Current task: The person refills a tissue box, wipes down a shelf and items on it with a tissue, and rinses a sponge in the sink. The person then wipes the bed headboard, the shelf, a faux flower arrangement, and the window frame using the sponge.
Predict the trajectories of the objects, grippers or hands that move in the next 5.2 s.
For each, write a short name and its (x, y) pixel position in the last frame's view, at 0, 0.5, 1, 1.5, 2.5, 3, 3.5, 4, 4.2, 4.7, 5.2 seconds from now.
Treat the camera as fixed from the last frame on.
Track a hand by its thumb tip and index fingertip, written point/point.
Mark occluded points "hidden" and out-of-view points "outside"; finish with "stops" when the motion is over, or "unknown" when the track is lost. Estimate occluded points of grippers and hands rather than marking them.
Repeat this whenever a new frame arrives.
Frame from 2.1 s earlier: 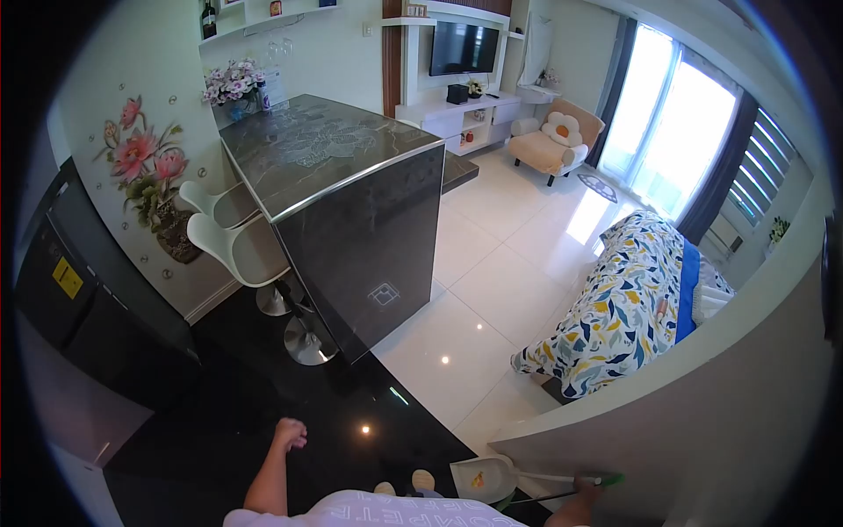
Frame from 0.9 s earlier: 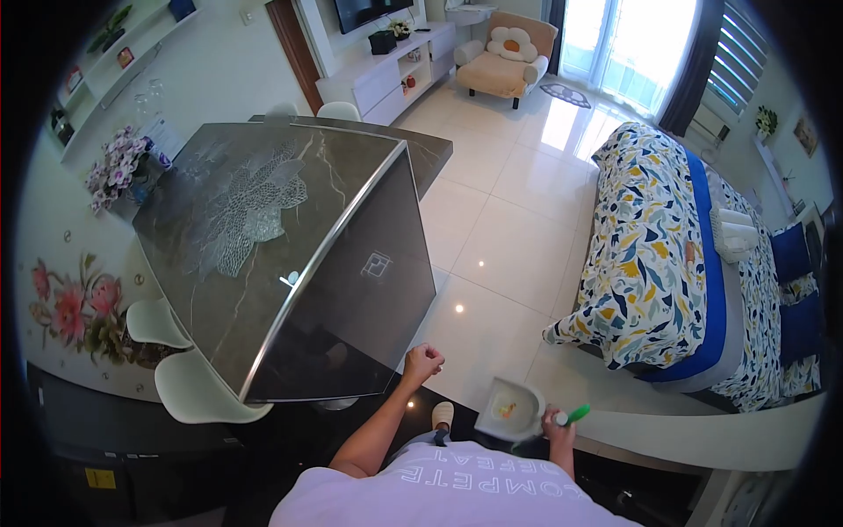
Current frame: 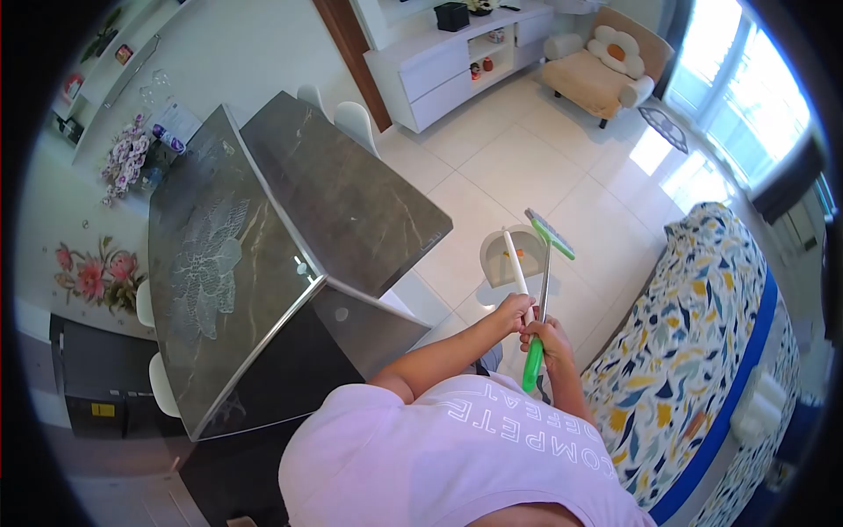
white long-handled dustpan: (511, 258) (561, 197) (619, 128) (682, 127) (772, 194) (800, 255) (808, 295) (806, 304) stops
green broom with metal handle: (544, 292) (612, 215) (657, 203) (692, 180) (766, 251) (785, 310) (794, 329) stops
left hand: (535, 297)/(537, 304) (578, 195)/(579, 194) (623, 129)/(625, 131) (670, 111)/(670, 114) (772, 181)/(772, 181) (803, 238)/(803, 241) (813, 280)/(812, 282) (811, 291)/(808, 295) (811, 288)/(809, 294) (820, 276)/(819, 272) unknown
right hand: (526, 328)/(528, 323) (637, 183)/(626, 176) (683, 167)/(681, 167) (712, 140)/(712, 142) (785, 214)/(784, 214) (807, 270)/(807, 268) (818, 306)/(819, 306) (820, 315)/(820, 315) (816, 316)/(815, 317) (820, 323)/(817, 326) unknown

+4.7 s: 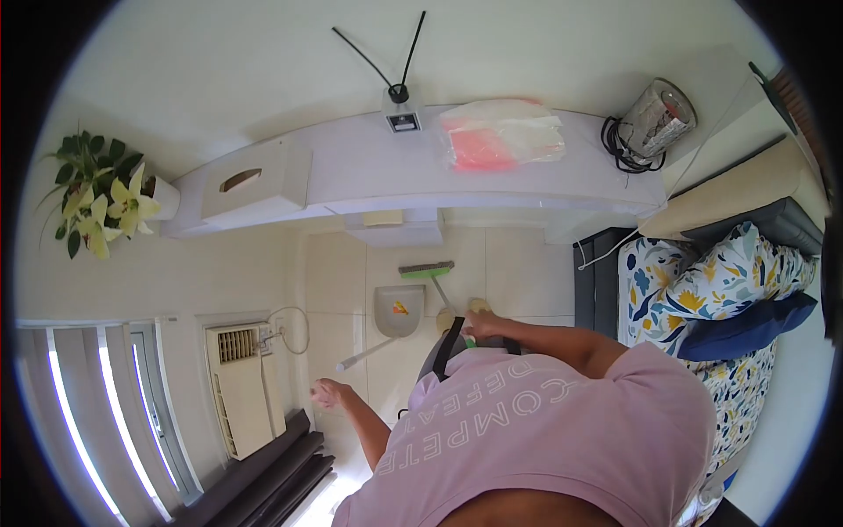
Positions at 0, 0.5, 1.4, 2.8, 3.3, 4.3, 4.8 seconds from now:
pink and clear plastic tissue pack: (501, 137) (490, 142) (320, 249) (293, 223) (269, 281) (312, 321) (329, 299)
white woven-pattern tissue box cover: (256, 184) (256, 184) (256, 184) (286, 164) (256, 199) (392, 227) (457, 224)
flat tissue box base with holes: hidden hidden hidden hidden hidden (322, 247) (373, 258)
white toilet paper roll: hidden hidden hidden hidden (257, 196) (371, 243) (445, 275)
left hand: (316, 378)/(311, 384) (455, 180)/(451, 175) (305, 262)/(299, 251) (262, 238)/(269, 216) (273, 257)/(260, 240) (278, 286)/(291, 257) (331, 265)/(349, 237)
right hand: (459, 331)/(464, 320) (505, 118)/(506, 111) (268, 185)/(266, 165) (296, 152)/(297, 129) (265, 180)/(258, 146) (384, 204)/(390, 133) (438, 198)/(441, 172)

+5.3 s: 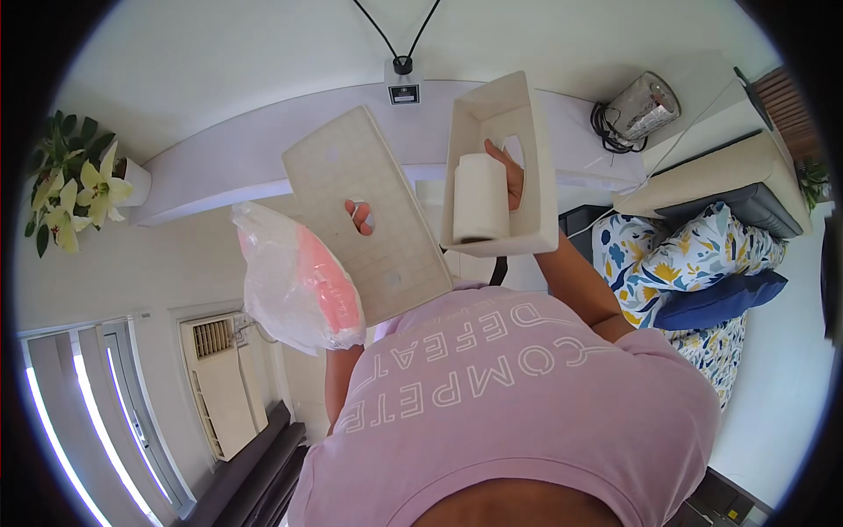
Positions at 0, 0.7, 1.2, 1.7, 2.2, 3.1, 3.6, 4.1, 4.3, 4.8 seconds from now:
pink and clear plastic tissue pack: (298, 279) (373, 252) (382, 245) (353, 254) (335, 249) (345, 230) (456, 66) (514, 105) (521, 67) (307, 147)
white woven-pattern tissue box cover: (501, 165) (534, 125) (521, 122) stops
flat tissue box base with holes: (365, 217) (422, 204) (428, 202) (411, 206) (382, 202) (398, 158) (647, 171) (659, 245) (566, 202) (497, 198)
white toilet paper roll: (479, 199) (485, 113) (483, 119) (477, 101) (606, 135) stops
left hand: (333, 249)/(347, 223) (364, 232)/(378, 210) (361, 239)/(375, 218) (347, 257)/(361, 235) (326, 243)/(341, 219) (303, 199)/(322, 174) (457, 53)/(451, 38) (521, 102)/(517, 83) (523, 55)/(526, 46) (278, 114)/(290, 90)
right hand: (493, 141)/(476, 142) (558, 119)/(552, 113) (560, 148)/(573, 150) (485, 94)/(508, 71) (597, 140)/(609, 118) (439, 159)/(428, 127) (674, 180)/(671, 167) (675, 243)/(675, 234) (617, 208)/(616, 204) (503, 185)/(510, 174)

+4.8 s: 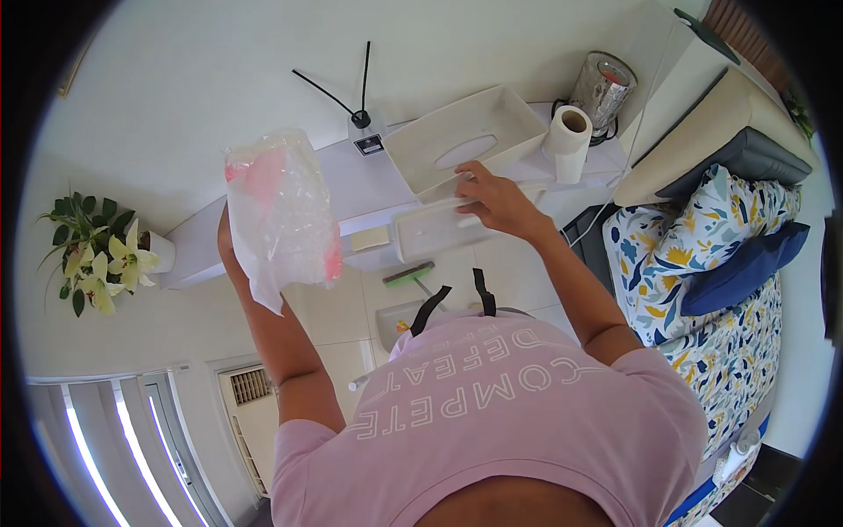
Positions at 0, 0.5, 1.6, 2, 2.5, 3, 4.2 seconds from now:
pink and clear plastic tissue pack: (282, 215) (397, 130) (463, 147) hidden hidden hidden hidden
white woven-pattern tissue box cover: (465, 142) (465, 142) (465, 142) (455, 161) (443, 182) (440, 182) (436, 156)
flat tissue box base with holes: (461, 224) (449, 245) (602, 175) (446, 143) (435, 144) stops
left hand: (251, 193)/(259, 170) (395, 119)/(403, 107) (450, 151)/(447, 133) (409, 134)/(415, 122) (398, 142)/(410, 133) (398, 140)/(408, 133) (368, 138)/(369, 152)
right hand: (465, 210)/(468, 199) (461, 231)/(461, 216) (672, 187)/(623, 159) (447, 185)/(427, 145) (450, 135)/(446, 131) (446, 137)/(445, 134) (450, 119)/(454, 119)

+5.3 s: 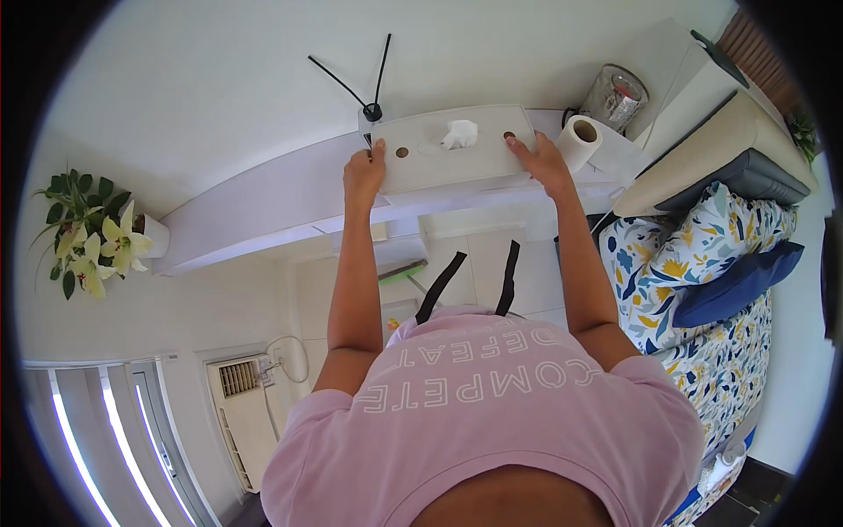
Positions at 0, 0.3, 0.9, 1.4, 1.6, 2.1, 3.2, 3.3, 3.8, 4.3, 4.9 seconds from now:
flat tissue box base with holes: (454, 144) (461, 176) (461, 177) (459, 153) (449, 149) stops
left hand: (381, 149)/(376, 162) (379, 198)/(361, 176) (372, 201)/(362, 182) (385, 156)/(381, 163) (384, 154)/(376, 151) (454, 146)/(450, 127) (435, 155)/(429, 135) (432, 159)/(426, 139) (429, 153)/(434, 145) (434, 150)/(437, 126) (371, 149)/(370, 140)
right hand: (507, 139)/(523, 141) (530, 168)/(540, 142) (540, 166)/(557, 140) (526, 136)/(534, 130) (516, 134)/(530, 123) (487, 146)/(485, 126) (465, 149)/(469, 142) (467, 151)/(468, 140) (464, 149)/(473, 139) (468, 148)/(470, 135) (525, 125)/(525, 123)

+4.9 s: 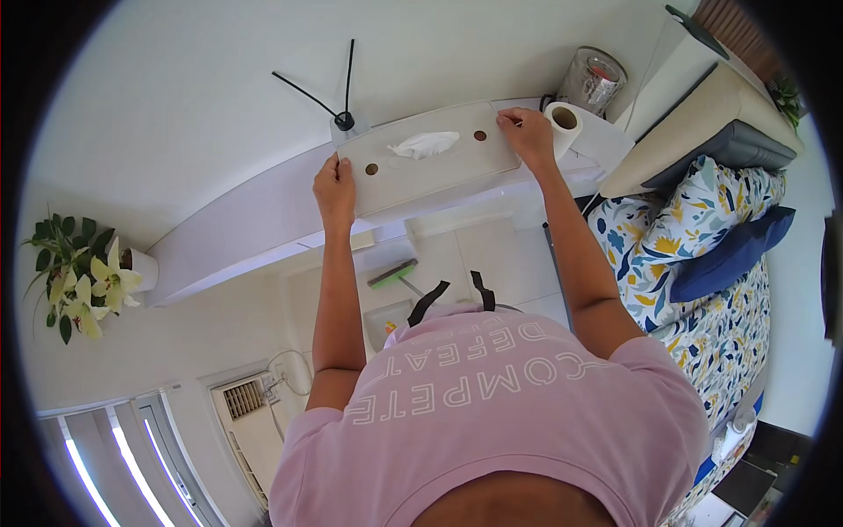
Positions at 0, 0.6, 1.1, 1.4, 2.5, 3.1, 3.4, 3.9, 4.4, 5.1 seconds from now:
white woven-pattern tissue box cover: (427, 163) (427, 166) (426, 169) (425, 166) (428, 192) (395, 149) (432, 180) (425, 161) (391, 187) (412, 164)
flat tissue box base with holes: (427, 153) (426, 157) (422, 160) (420, 157) hidden (434, 165) (439, 171) (425, 150) (416, 163) (483, 158)
left hand: (346, 159)/(344, 150) (342, 165)/(345, 156) (339, 165)/(342, 155) (343, 163)/(342, 155) (374, 277)/(370, 291) (404, 240)/(353, 217) (391, 205)/(386, 202) (366, 196)/(362, 188) (400, 225)/(346, 166) (390, 159)/(373, 149)
right hand: (501, 117)/(501, 115) (503, 121)/(505, 119) (503, 127)/(504, 124) (501, 125)/(503, 123) (522, 172)/(533, 120) (453, 170)/(460, 155) (443, 174)/(462, 159) (438, 195)/(415, 153) (404, 176)/(402, 149) (482, 117)/(465, 127)

